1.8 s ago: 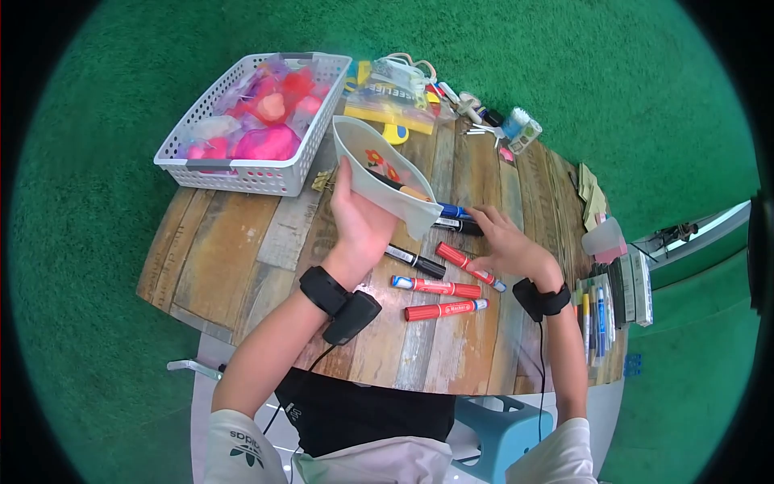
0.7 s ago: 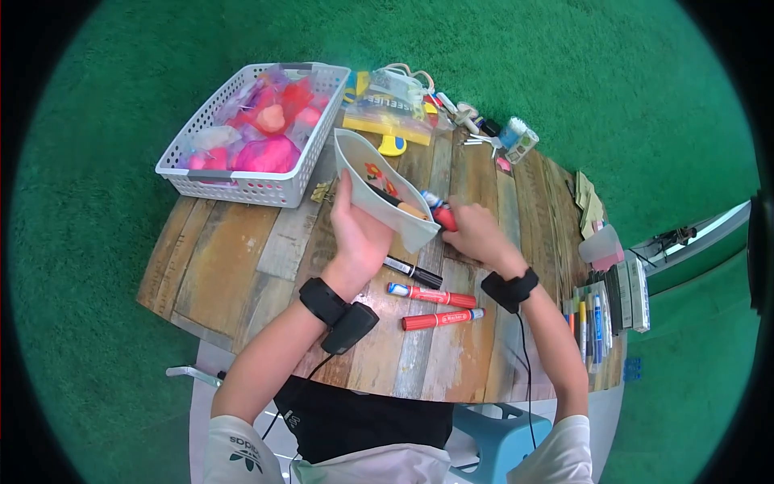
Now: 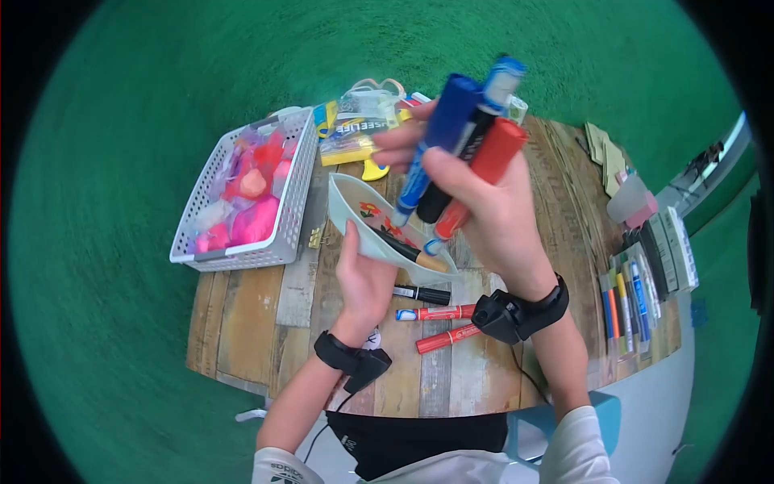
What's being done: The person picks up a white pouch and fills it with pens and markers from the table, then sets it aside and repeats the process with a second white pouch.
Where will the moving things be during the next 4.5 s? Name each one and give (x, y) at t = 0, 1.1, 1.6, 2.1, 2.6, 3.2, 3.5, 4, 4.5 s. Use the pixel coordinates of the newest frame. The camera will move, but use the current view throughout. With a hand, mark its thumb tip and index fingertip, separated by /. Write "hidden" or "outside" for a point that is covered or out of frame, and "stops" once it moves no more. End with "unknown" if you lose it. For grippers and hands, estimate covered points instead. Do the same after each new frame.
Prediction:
white zip pouch with flower print: (385, 230) (357, 229) (355, 225) (353, 227) (356, 227) (366, 236) (372, 237) (389, 231) (364, 223)
bunch of blue, black and red markers: (462, 157) (407, 184) (390, 174) (379, 195) (384, 194) (380, 214) (387, 225) (401, 250) (369, 230)
left hand: (345, 222)/(372, 203) (328, 224)/(351, 196) (328, 223)/(351, 196) (329, 224)/(352, 196) (329, 224)/(352, 196) (333, 224)/(361, 197) (339, 223)/(367, 196) (362, 226)/(382, 203) (343, 220)/(367, 210)
right hand: (434, 151)/(419, 105) (392, 186)/(394, 164) (386, 204)/(399, 177) (386, 210)/(397, 197) (390, 205)/(404, 181) (387, 212)/(398, 182) (394, 207)/(399, 192) (400, 215)/(401, 200) (469, 250)/(458, 224)

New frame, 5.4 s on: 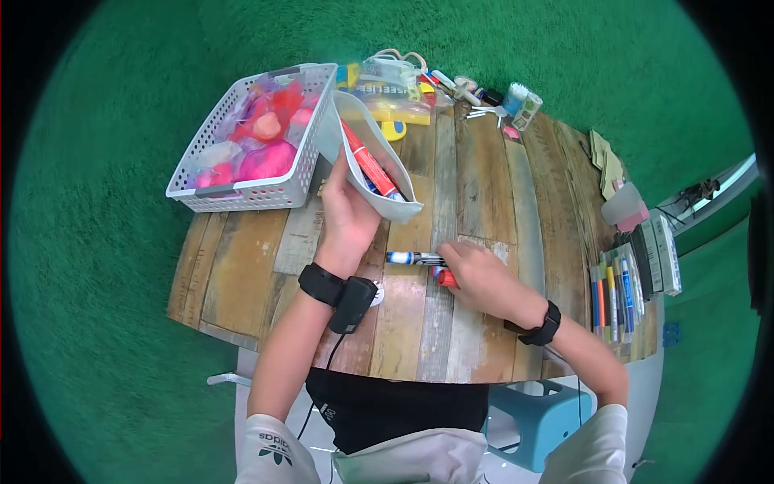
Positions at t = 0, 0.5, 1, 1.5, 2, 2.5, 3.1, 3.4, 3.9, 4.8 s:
white zip pouch with flower print: (368, 160) (367, 158) (374, 162) (392, 169) (398, 181) (400, 184) (408, 191) (411, 193) (414, 189) (421, 195)
bunch of blue, black and red markers: (371, 165) (372, 166) (379, 170) (404, 189) (414, 200) (410, 202) (409, 204) (409, 204) (408, 201) hidden
bunch of black and red markers: (433, 265) (514, 231) (507, 230) (533, 188) (428, 149) (434, 165) (447, 181) (427, 197) (427, 186) (457, 227)
red marker: (449, 280) (524, 252) (517, 246) (554, 204) (452, 138) (458, 140) (466, 140) (465, 146) (536, 130) (484, 174)
left hand: (339, 150)/(366, 145) (338, 149)/(363, 146) (346, 151)/(368, 149) (367, 156)/(390, 157) (380, 165)/(400, 159) (388, 168)/(406, 158) (395, 173)/(411, 164) (394, 174)/(411, 165) (390, 175)/(409, 163) (410, 181)/(423, 171)
right hand: (453, 277)/(448, 261) (500, 248)/(496, 232) (492, 241)/(489, 225) (503, 208)/(501, 181) (429, 170)/(439, 152) (439, 171)/(444, 173) (444, 168)/(443, 158) (447, 169)/(445, 160) (497, 117)/(472, 123) (453, 168)/(459, 130)

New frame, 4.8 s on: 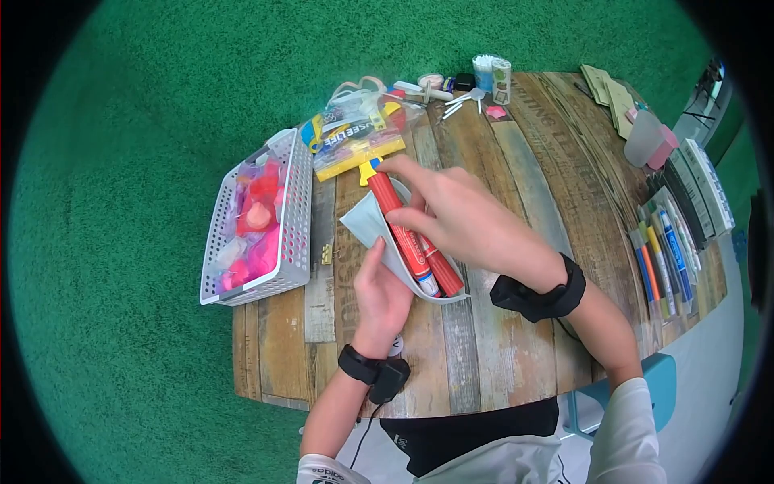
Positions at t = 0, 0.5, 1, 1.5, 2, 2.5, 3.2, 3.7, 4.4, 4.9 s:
white zip pouch with flower print: (398, 242) (403, 248) (425, 274) (417, 277) (420, 277) (421, 276) (432, 277) (413, 240) (389, 233) (400, 265)
bunch of black and red markers: (440, 265) (434, 263) (437, 287) (426, 277) (426, 281) (429, 279) (441, 285) (448, 236) (426, 249) (411, 259)
red marker: (403, 234) (407, 248) (424, 269) (411, 265) (413, 267) (417, 266) (433, 272) (419, 219) (391, 195) (397, 244)
left hand: (376, 236)/(395, 214) (375, 238)/(397, 221) (394, 242)/(419, 235) (398, 246)/(431, 251) (405, 249)/(438, 260) (405, 247)/(435, 262) (406, 243)/(433, 247) (397, 239)/(409, 219) (399, 266)/(386, 210) (389, 246)/(425, 234)
right hand: (397, 218)/(390, 171) (403, 192)/(402, 178) (441, 221)/(426, 206) (439, 204)/(427, 200) (439, 195)/(428, 205) (431, 202)/(435, 211) (453, 218)/(451, 210) (424, 177)/(438, 169) (430, 227)/(424, 200) (433, 218)/(398, 213)

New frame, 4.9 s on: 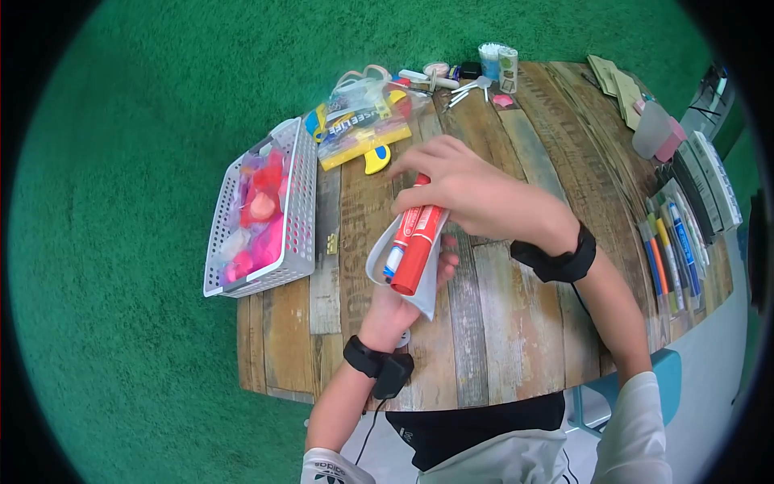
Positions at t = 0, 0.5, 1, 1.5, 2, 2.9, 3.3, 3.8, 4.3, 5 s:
white zip pouch with flower print: (408, 254) (396, 224) (401, 221) (404, 221) (395, 230) (388, 232) (379, 232) (374, 232) (379, 233) (417, 240)
bunch of black and red markers: (418, 248) (437, 220) (411, 209) (408, 224) (422, 227) (396, 228) (385, 229) (380, 227) (384, 229) (437, 257)
red marker: (404, 232) (402, 207) (410, 197) (413, 214) (395, 229) (388, 236) (376, 239) (365, 233) (371, 237) (418, 250)
left hand: (395, 234)/(433, 222) (381, 224)/(397, 204) (385, 223)/(396, 198) (383, 224)/(394, 199) (340, 226)/(378, 201) (333, 229)/(376, 205) (328, 228)/(364, 201) (325, 227)/(362, 203) (333, 227)/(370, 203) (389, 230)/(403, 209)
right hand: (441, 205)/(406, 200) (415, 196)/(390, 169) (414, 202)/(396, 183) (428, 198)/(403, 190) (423, 194)/(419, 181) (432, 260)/(397, 211) (419, 259)/(392, 188) (392, 248)/(434, 272) (397, 266)/(433, 274) (399, 216)/(391, 208)

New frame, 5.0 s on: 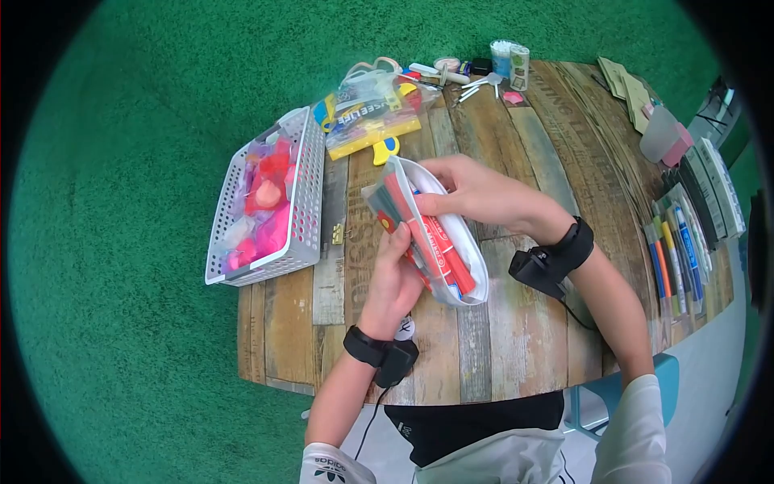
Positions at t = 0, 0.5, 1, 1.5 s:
white zip pouch with flower print: (426, 231) (434, 233) (408, 221) (405, 222)
bunch of black and red markers: (445, 249) (452, 247) (399, 217) (404, 222)
red marker: (426, 242) (430, 237) (406, 207) (417, 215)
left hand: (398, 221)/(411, 201) (401, 226)/(421, 203) (371, 210)/(396, 190) (372, 214)/(388, 198)
right hand: (410, 206)/(401, 198) (413, 210)/(426, 208) stops

